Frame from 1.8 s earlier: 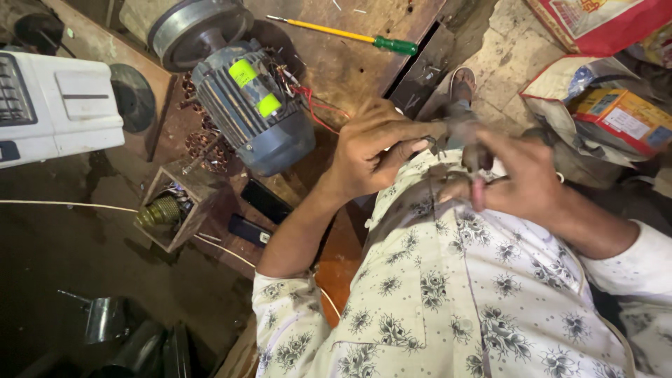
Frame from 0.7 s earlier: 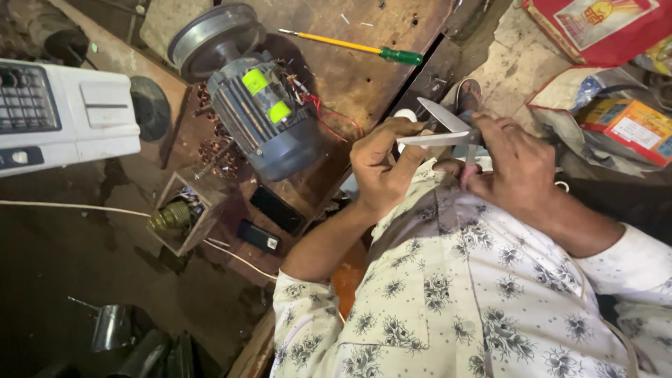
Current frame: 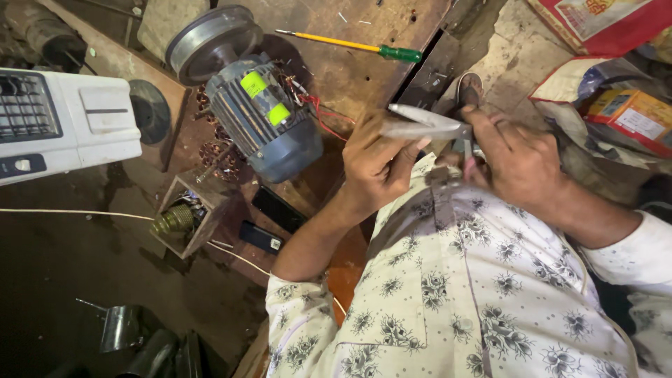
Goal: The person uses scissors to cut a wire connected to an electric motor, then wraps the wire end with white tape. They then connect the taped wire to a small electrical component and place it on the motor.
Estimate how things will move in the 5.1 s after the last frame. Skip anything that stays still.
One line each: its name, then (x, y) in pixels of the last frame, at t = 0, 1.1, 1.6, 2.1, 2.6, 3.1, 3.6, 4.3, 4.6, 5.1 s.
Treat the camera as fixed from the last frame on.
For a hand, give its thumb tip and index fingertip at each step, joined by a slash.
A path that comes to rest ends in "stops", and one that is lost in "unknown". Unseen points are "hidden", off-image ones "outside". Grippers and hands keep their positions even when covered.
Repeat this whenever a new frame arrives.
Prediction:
scissors with pink handles: (460, 130) (467, 82) (449, 128) (447, 121) (440, 137) (440, 138) (441, 122) (435, 142) (449, 107) (440, 127)
white cylindrical capacitor with black leads: hidden (395, 144) (395, 146) (396, 147) (397, 149) (401, 160) (394, 153) (387, 145) (385, 116) (389, 104)
left hand: (423, 138)/(423, 132) (424, 132)/(423, 119) (410, 127)/(406, 123) (404, 122)/(406, 115) (396, 135)/(405, 127) (388, 146)/(410, 128) (391, 126)/(398, 122) (419, 139)/(397, 128) (413, 109)/(383, 136) (380, 109)/(385, 115)
right hand: (473, 161)/(472, 107) (437, 125)/(443, 76) (459, 182)/(452, 121) (465, 149)/(453, 106) (465, 165)/(438, 124) (460, 163)/(438, 125) (456, 147)/(448, 107) (439, 195)/(422, 142) (440, 152)/(428, 124) (446, 170)/(443, 123)

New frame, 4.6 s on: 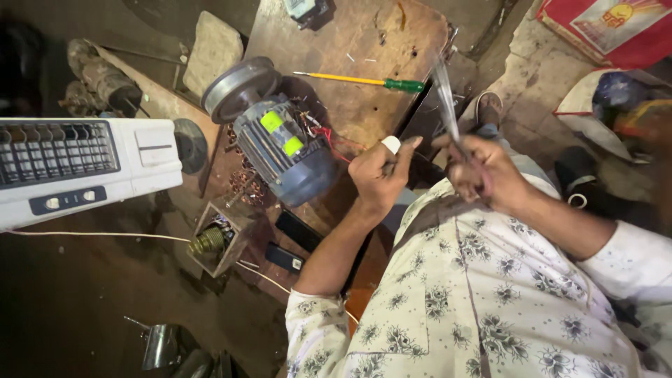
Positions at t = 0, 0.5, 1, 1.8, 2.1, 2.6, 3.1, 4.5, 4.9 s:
scissors with pink handles: (454, 131) (447, 151) (439, 153) (430, 142) (432, 136) (429, 128) (422, 141) (399, 49) (399, 49)
white cylindrical capacitor with black leads: (390, 145) (393, 134) (397, 147) (399, 155) (401, 159) (407, 176) (406, 169) (413, 143) (441, 150)
left hand: (415, 137)/(389, 163) (385, 139)/(390, 144) (384, 133)/(384, 127) (385, 140)/(386, 133) (384, 144)/(387, 133) (381, 140)/(385, 143) (380, 134)/(388, 131) (305, 159)/(338, 110) (423, 193)/(410, 150)
right hand: (448, 174)/(435, 148) (456, 191)/(449, 146) (441, 202)/(440, 147) (450, 163)/(435, 130) (455, 165)/(435, 122) (451, 147)/(436, 109) (419, 182)/(417, 128) (437, 148)/(428, 126) (463, 169)/(464, 144)

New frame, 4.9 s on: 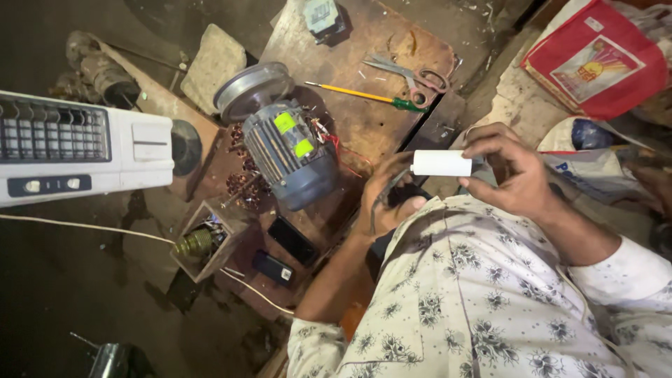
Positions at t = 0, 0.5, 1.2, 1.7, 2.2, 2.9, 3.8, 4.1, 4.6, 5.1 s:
white cylindrical capacitor with black leads: (441, 163) (444, 166) (456, 206) (457, 209) (459, 206) (483, 148) (468, 158) (455, 145) (429, 155) (378, 186)
left hand: (420, 204)/(410, 162) (426, 187)/(415, 155) (422, 238)/(426, 203) (421, 236)/(427, 203) (421, 234)/(429, 201) (393, 182)/(396, 160) (374, 165)/(380, 162) (309, 194)/(324, 182) (369, 196)/(370, 182) (393, 175)/(390, 169)
right hand: (462, 182)/(465, 157) (474, 184)/(477, 146) (487, 220)/(489, 191) (486, 224)/(493, 195) (486, 223)/(495, 193) (511, 166)/(511, 152) (496, 168)/(496, 151) (478, 152)/(479, 140) (455, 157)/(445, 135) (430, 142)/(415, 134)

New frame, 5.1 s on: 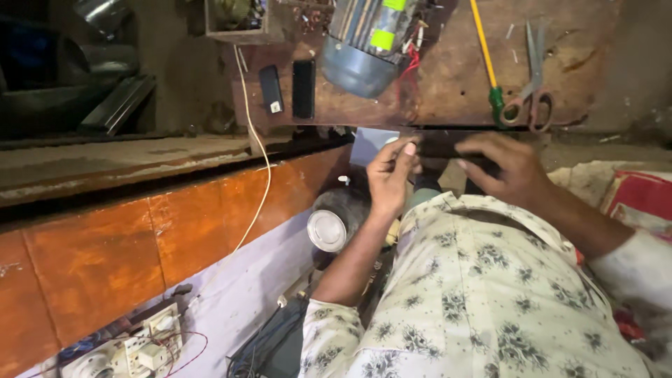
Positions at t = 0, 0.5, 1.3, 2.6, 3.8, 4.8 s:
white cylindrical capacitor with black leads: (392, 142) (392, 162) (412, 166) (385, 182) (364, 66) (342, 70)
grey terminal box cover: hidden hidden hidden outside (457, 75) outside
left hand: (410, 150)/(416, 142) (422, 166)/(420, 157) (435, 171)/(434, 159) (365, 172)/(367, 169) (344, 95)/(345, 81) (460, 27)/outside
right hand: (463, 167)/(463, 149) (451, 165)/(432, 150) (446, 167)/(451, 174) outside (457, 95)/(496, 63) (502, 21)/(522, 1)

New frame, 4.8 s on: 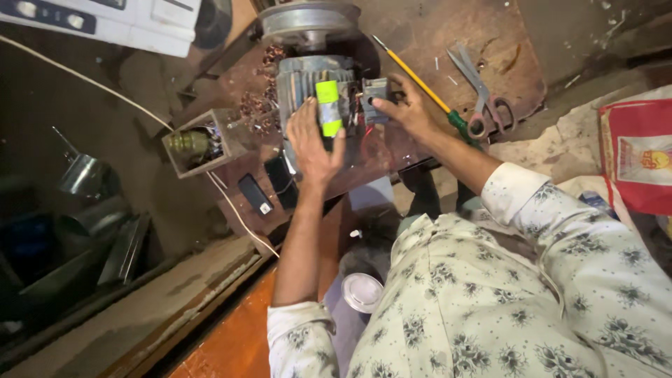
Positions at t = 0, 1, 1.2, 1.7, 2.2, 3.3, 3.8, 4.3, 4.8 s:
grey terminal box cover: (377, 100) (379, 96) (393, 103) (415, 153) (439, 199) (412, 183) (409, 177) (394, 180) (382, 181)
red motor lead wires: (372, 136) (372, 136) (372, 136) (350, 146) (334, 140) (402, 162) (399, 171) (393, 175) (384, 170)
left hand: (342, 128)/(310, 100) (339, 132)/(309, 106) (334, 138)/(303, 114) (352, 193)/(366, 180) (336, 219)/(339, 194) (390, 189)/(390, 174) (387, 194)/(394, 178) (372, 190)/(377, 177) (370, 181)/(367, 171)
right hand: (376, 103)/(386, 75) (391, 117)/(391, 72) (400, 126)/(403, 76) (420, 175)/(431, 125) (439, 217)/(462, 175) (409, 205)/(435, 158) (411, 197)/(428, 153) (397, 190)/(399, 153) (391, 193)/(389, 156)

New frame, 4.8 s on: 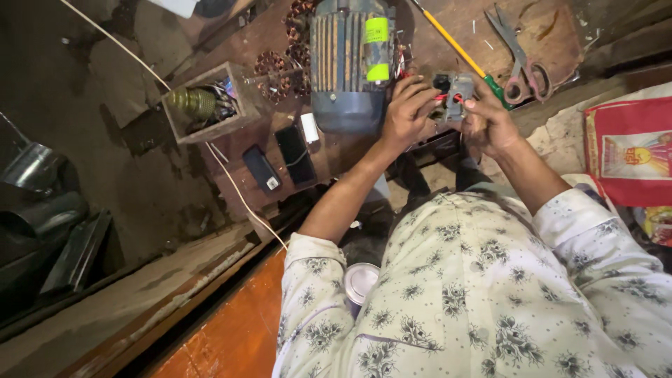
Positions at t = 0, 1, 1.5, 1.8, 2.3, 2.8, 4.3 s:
grey terminal box cover: (454, 97) (433, 86) (420, 67) (415, 61) (410, 69) (410, 68) (418, 61)
red motor lead wires: (445, 99) (445, 117) (426, 106) (416, 103) (427, 106) stops
left hand: (436, 104)/(436, 90) (438, 121)/(444, 101) (437, 138)/(444, 119) (429, 142)/(440, 121) (392, 94)/(355, 51) (405, 92)/(357, 46) (403, 83)/(367, 40)
right hand: (468, 102)/(459, 73) (445, 109)/(450, 67) (430, 100)/(435, 49) (427, 92)/(426, 41) (424, 97)/(419, 49) (425, 94)/(416, 49) (430, 91)/(428, 40)

